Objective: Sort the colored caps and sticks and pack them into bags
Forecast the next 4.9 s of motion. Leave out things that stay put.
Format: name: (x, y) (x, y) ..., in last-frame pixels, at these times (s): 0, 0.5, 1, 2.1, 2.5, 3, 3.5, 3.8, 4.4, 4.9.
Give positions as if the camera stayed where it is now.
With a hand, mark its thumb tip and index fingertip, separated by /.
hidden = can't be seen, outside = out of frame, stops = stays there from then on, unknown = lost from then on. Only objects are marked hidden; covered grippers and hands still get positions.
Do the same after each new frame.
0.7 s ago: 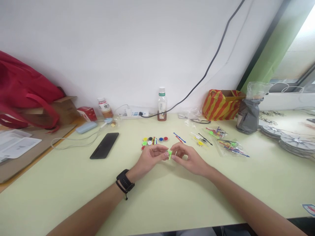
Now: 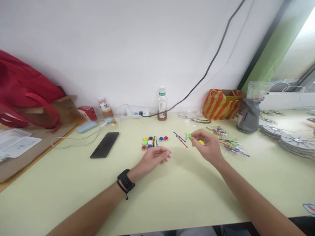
green cap with stick: (189, 136) hidden hidden (199, 147) stops
red stick: (182, 142) (182, 142) (182, 142) (175, 145) (182, 140) (175, 140) (174, 140) (174, 141) (175, 153) (173, 142)
red cap: (166, 138) (166, 138) (166, 138) (166, 138) (166, 138) (166, 138) (166, 138) (166, 138) (167, 154) (165, 150)
left hand: (169, 152)/(171, 155) (171, 157)/(171, 158) (173, 160)/(172, 162) (173, 159)/(173, 159) (173, 158)/(174, 162) (173, 159)/(173, 164) (174, 160)/(174, 164) (173, 160)/(174, 164) (170, 159)/(171, 153) (170, 154)/(169, 148)
right hand: (191, 138)/(192, 139) (198, 155)/(199, 152) (200, 149)/(200, 148) (180, 152)/(172, 150) (180, 143)/(177, 145) (179, 144)/(176, 146) (178, 143)/(175, 143) (178, 144)/(175, 145) (181, 154)/(182, 157) (176, 149)/(176, 151)

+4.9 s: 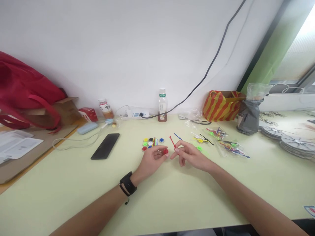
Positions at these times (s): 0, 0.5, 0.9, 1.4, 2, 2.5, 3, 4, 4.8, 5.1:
red stick: (173, 143) (170, 152) (169, 151) (171, 155) (170, 153) (171, 155) (172, 155) (171, 151) stops
left hand: (170, 155)/(169, 149) (171, 157)/(172, 151) (171, 156)/(172, 154) (171, 158)/(174, 159) (170, 157)/(173, 155) (172, 161)/(174, 156) (170, 156)/(170, 152) (169, 153)/(168, 149) stops
right hand: (176, 150)/(176, 152) (169, 161)/(172, 161) (170, 159)/(173, 157) (173, 154)/(171, 153) (174, 152)/(174, 150) (175, 149)/(174, 149) (178, 149)/(175, 137) (174, 153)/(173, 142) (174, 155)/(170, 143) (175, 150)/(182, 161)

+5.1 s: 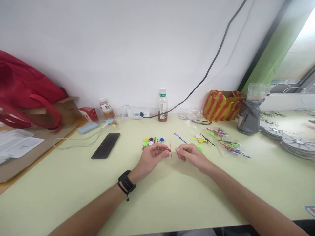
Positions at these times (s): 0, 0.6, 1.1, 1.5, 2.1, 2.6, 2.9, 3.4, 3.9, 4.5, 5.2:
red stick: (171, 151) (172, 150) (171, 151) (173, 153) hidden hidden hidden (197, 144) stops
red cap: (169, 150) (170, 150) (169, 151) (172, 153) hidden hidden hidden hidden hidden (198, 147) (198, 147)
blue stick: (180, 138) (180, 138) (180, 138) (180, 138) (180, 138) (177, 136) (178, 143) (180, 145) (176, 145) (179, 152) (165, 155)
blue cap: (162, 140) (162, 140) (162, 140) (162, 140) (162, 140) (171, 161) (168, 160) (164, 150) (164, 149) (167, 152) (167, 153)
left hand: (169, 153)/(168, 149) (169, 153)/(168, 149) (170, 154)/(168, 150) (172, 157)/(170, 151) (167, 155)/(165, 139) (172, 164)/(176, 162) (170, 163)/(169, 161) (169, 155)/(167, 148) (169, 154)/(167, 148) (174, 164)/(172, 150) (170, 157)/(172, 152)
right hand: (176, 150)/(182, 161) (175, 151)/(173, 149) (175, 151)/(173, 148) (174, 154)/(174, 156) (198, 147)/(194, 141) (182, 147)/(182, 143) (183, 147)/(181, 148) (186, 147)/(181, 147) (178, 149)/(177, 148) (175, 160)/(177, 158) (173, 153)/(173, 154)

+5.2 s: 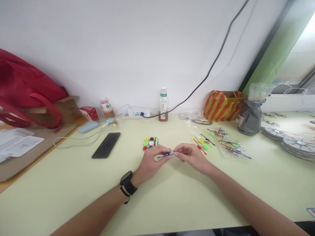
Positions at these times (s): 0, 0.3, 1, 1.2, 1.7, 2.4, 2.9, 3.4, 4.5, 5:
blue stick: (166, 155) (167, 156) (175, 161) (174, 155) (172, 152) (175, 152) (181, 147) (183, 149) stops
blue cap: (168, 153) (169, 155) (174, 157) (172, 153) (170, 150) (173, 153) (184, 149) stops
left hand: (171, 157)/(173, 152) (172, 158)/(172, 154) (174, 161)/(175, 158) (172, 156)/(172, 151) (170, 152)/(168, 149) (172, 156)/(170, 150) (168, 151)/(168, 148) (170, 153)/(170, 151) (175, 163)/(176, 162) (175, 164)/(176, 163)
right hand: (175, 153)/(173, 154) (175, 152)/(174, 151) (179, 148)/(175, 143) (180, 147)/(178, 135) (180, 148)/(187, 159) (175, 152)/(175, 154) (187, 144)/(187, 148) (197, 136)/(198, 131) unknown

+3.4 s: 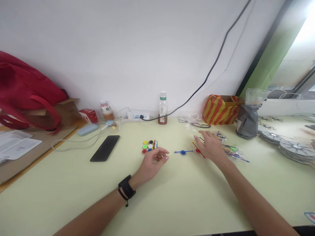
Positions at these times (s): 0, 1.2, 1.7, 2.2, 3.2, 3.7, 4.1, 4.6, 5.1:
clear plastic bag: (190, 127) (190, 127) (190, 127) (190, 127) (187, 128) (171, 138) (171, 142) (172, 140) (165, 130)
left hand: (169, 157)/(169, 155) (174, 167)/(175, 166) (174, 167)/(175, 167) (176, 146)/(178, 142) (152, 139)/(155, 135) (168, 133)/(166, 135) (168, 133)/(169, 130) (167, 131)/(166, 127) (153, 119)/(153, 122)

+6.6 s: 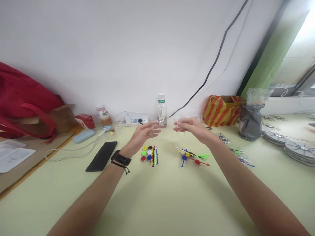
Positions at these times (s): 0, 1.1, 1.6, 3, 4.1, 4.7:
clear plastic bag: (166, 127) (170, 143) (166, 132) (170, 133) stops
left hand: (156, 126)/(160, 122) (157, 129)/(180, 140) (156, 129)/(166, 129) (157, 129)/(158, 131) (158, 134)/(156, 134) (157, 131)/(157, 132)
right hand: (177, 124)/(174, 125) (177, 144)/(158, 152) (192, 144)/(162, 131) (187, 124)/(163, 126) (186, 122)/(164, 128) (186, 121)/(165, 128)

